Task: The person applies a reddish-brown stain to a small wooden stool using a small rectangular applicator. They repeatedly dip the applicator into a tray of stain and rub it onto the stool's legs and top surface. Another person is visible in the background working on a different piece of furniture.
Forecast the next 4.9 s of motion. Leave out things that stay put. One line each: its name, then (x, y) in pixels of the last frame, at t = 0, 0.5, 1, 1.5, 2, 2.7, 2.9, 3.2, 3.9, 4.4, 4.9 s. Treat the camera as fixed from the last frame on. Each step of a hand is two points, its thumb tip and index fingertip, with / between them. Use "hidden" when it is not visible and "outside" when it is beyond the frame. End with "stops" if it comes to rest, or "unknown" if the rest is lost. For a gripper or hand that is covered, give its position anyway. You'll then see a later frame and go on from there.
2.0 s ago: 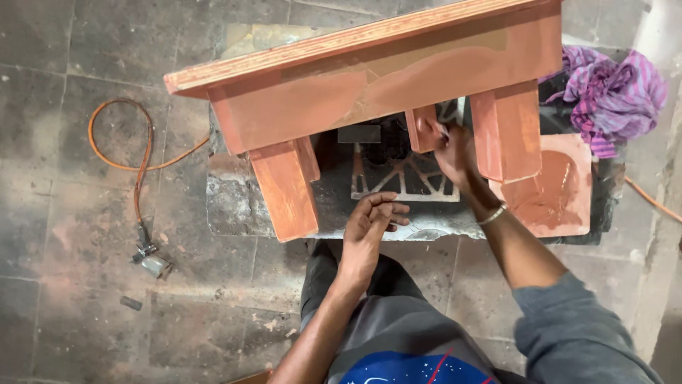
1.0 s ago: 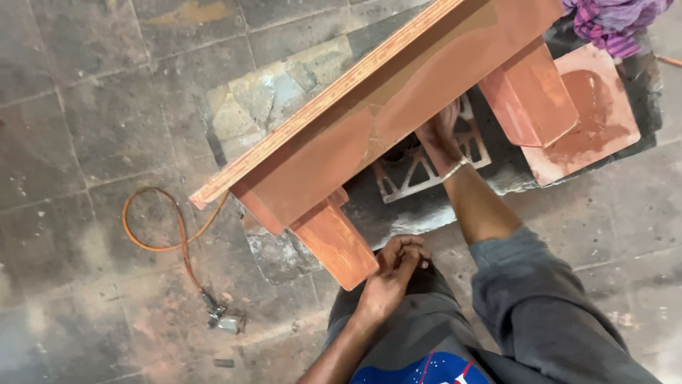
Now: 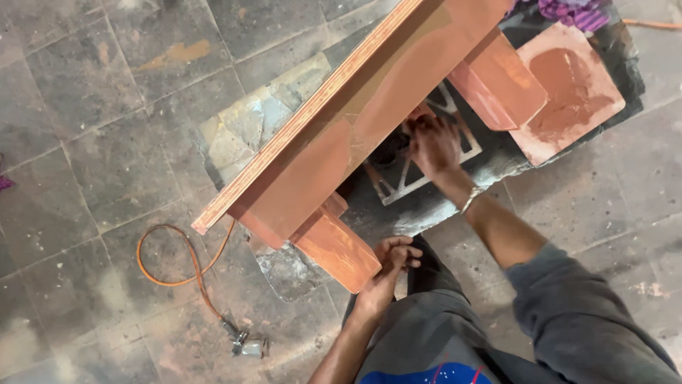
small rectangular metal putty applicator: hidden hidden (462, 184) (510, 229) (436, 225) (428, 261) (440, 265) (440, 268) (421, 283) (357, 302) (313, 312)
left hand: (400, 249)/(408, 243) (394, 253)/(403, 246) (444, 227)/(446, 219) (473, 249)/(490, 220) (415, 254)/(420, 215) (409, 288)/(410, 249) (419, 289)/(421, 250) (419, 289)/(422, 254) (391, 298)/(410, 262) (320, 312)/(343, 282) (274, 304)/(310, 264)
right hand: (415, 135)/(411, 126) (420, 122)/(412, 116) (481, 185)/(471, 175) (594, 185)/(586, 170) (563, 171)/(534, 155) (471, 29)/outside outside outside (417, 86)/outside (391, 80)/outside (365, 290)/(274, 315)

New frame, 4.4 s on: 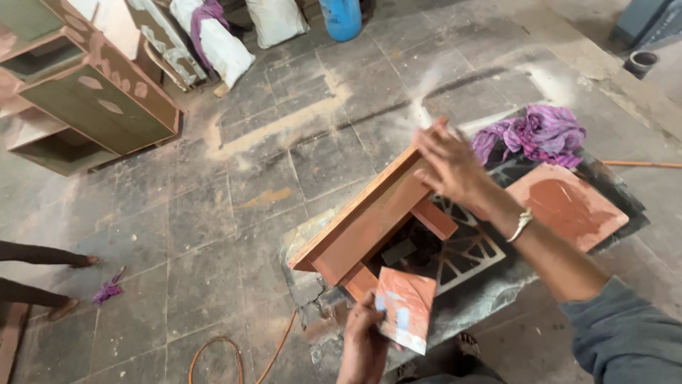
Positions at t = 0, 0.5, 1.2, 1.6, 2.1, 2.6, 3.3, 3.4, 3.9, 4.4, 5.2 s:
small rectangular metal putty applicator: (405, 308) (375, 306) (353, 275) (355, 283) (337, 291) (321, 296) (276, 321) (274, 318) (281, 321) (276, 328) (293, 366)
left hand: (379, 314)/(395, 295) (351, 297)/(373, 272) (333, 284)/(344, 260) (333, 291)/(341, 267) (317, 299)/(324, 273) (298, 303)/(308, 278) (256, 326)/(271, 302) (256, 326)/(270, 300) (261, 328)/(277, 302) (259, 337)/(273, 315) (274, 357)/(294, 329)
right hand: (416, 177)/(417, 137) (408, 278)/(359, 268) (420, 251)/(393, 233) (396, 182)/(407, 134) (424, 160)/(423, 128) (371, 218)/(368, 178) (354, 225)/(358, 177) (334, 253)/(330, 203) (322, 280)/(319, 230) (305, 286)/(295, 240) (323, 373)/(275, 346)

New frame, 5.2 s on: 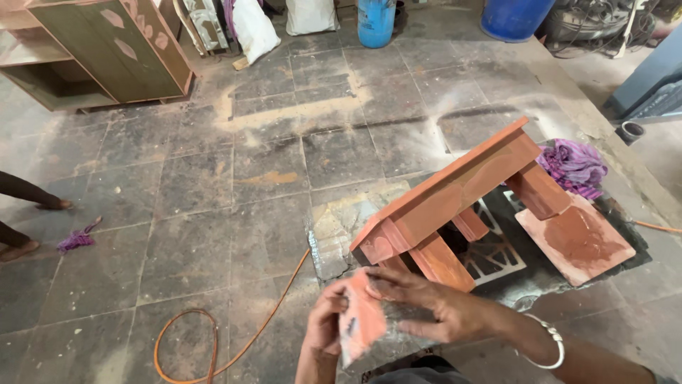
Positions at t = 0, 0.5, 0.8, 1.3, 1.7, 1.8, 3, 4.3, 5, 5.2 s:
small rectangular metal putty applicator: (360, 317) (374, 299) (419, 280) (520, 267) (549, 249) (549, 247) (460, 262) (430, 263) (432, 258) (437, 265)
left hand: (341, 305)/(363, 282) (357, 293)/(373, 266) (399, 276)/(412, 251) (494, 261)/(500, 241) (525, 241)/(537, 225) (523, 240)/(536, 225) (438, 254)/(449, 239) (409, 247)/(435, 237) (411, 257)/(422, 238) (416, 261)/(427, 242)
right hand: (406, 323)/(369, 286) (436, 228)/(400, 199) (509, 179)/(478, 147) (557, 192)/(548, 192) (608, 240)/(578, 213) (612, 239)/(582, 213) (515, 154)/(509, 136) (467, 256)/(442, 219) (509, 265)/(479, 251) (504, 183)/(493, 170)

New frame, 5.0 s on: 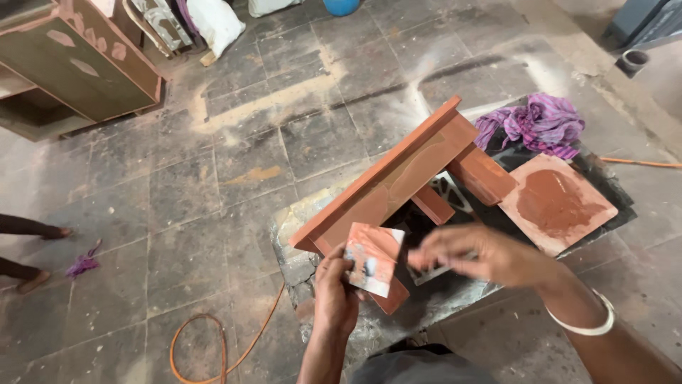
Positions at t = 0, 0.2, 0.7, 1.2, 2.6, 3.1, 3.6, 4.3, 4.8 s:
small rectangular metal putty applicator: (373, 258) (375, 267) (360, 272) (324, 283) (349, 287) (357, 255) (335, 279) (310, 279) (282, 285)
left hand: (349, 261)/(363, 238) (351, 267)/(366, 242) (337, 270)/(352, 250) (301, 278)/(325, 257) (323, 280)/(342, 264) (328, 254)/(339, 236) (308, 276)/(328, 256) (288, 270)/(314, 255) (265, 277)/(289, 262)
right hand: (442, 264)/(410, 253) (446, 166)/(434, 152) (411, 170)/(406, 155) (460, 124)/(454, 113) (410, 248)/(378, 237) (421, 244)/(398, 242) (398, 171)/(389, 157) (393, 179)/(385, 170) (369, 192)/(363, 179)

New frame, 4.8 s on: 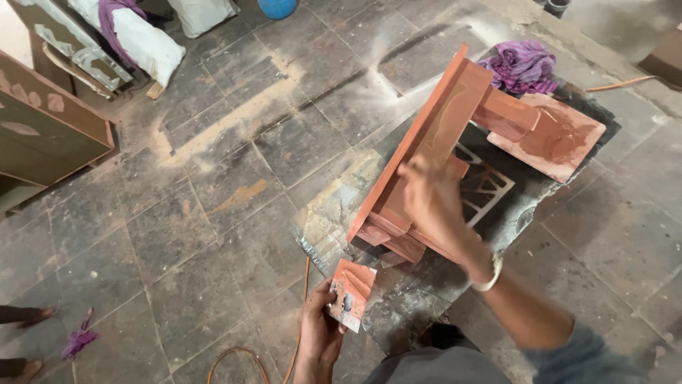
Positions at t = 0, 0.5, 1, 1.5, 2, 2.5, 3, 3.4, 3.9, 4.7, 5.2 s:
small rectangular metal putty applicator: (351, 294) (368, 304) (358, 327) (396, 306) (415, 266) (431, 266) (427, 271) (430, 265) (477, 249) (576, 303) (641, 341)
left hand: (331, 292)/(348, 271) (342, 300)/(361, 277) (335, 320)/(354, 296) (369, 301)/(384, 279) (394, 270)/(401, 241) (413, 275)/(410, 243) (408, 276)/(405, 246) (411, 270)/(409, 239) (454, 249)/(457, 222) (542, 300)/(549, 268) (602, 340)/(601, 307)
right hand: (411, 177)/(402, 166) (416, 184)/(410, 170) (388, 294)/(353, 274) (439, 279)/(397, 274) (448, 247)/(415, 241) (470, 224)/(430, 223) (410, 205)/(379, 208) (447, 151)/(414, 150) (492, 78)/(466, 73) (650, 261)/(609, 260) (659, 290)/(617, 289)

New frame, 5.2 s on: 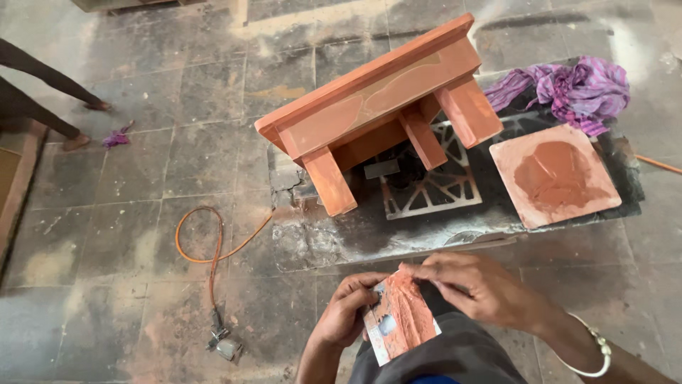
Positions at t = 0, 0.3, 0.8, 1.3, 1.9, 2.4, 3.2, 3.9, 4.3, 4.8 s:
small rectangular metal putty applicator: (401, 317) (441, 285) (484, 251) (502, 249) (515, 208) (528, 209) (597, 212) (581, 225) (541, 224) (540, 237)
left hand: (374, 298)/(398, 281) (414, 272)/(431, 254) (465, 242)/(476, 223) (475, 237)/(488, 227) (489, 198)/(505, 190) (506, 199)/(520, 191) (574, 201)/(590, 195) (554, 205)/(573, 201) (518, 211)/(537, 202) (520, 220)/(541, 211)
right hand: (436, 289)/(401, 265) (486, 271)/(452, 257) (532, 231)/(497, 212) (514, 238)/(481, 221) (545, 227)/(510, 212) outside/(655, 151) (634, 209)/(632, 148) (638, 240)/(593, 204) (628, 244)/(594, 223) (611, 232)/(579, 205)

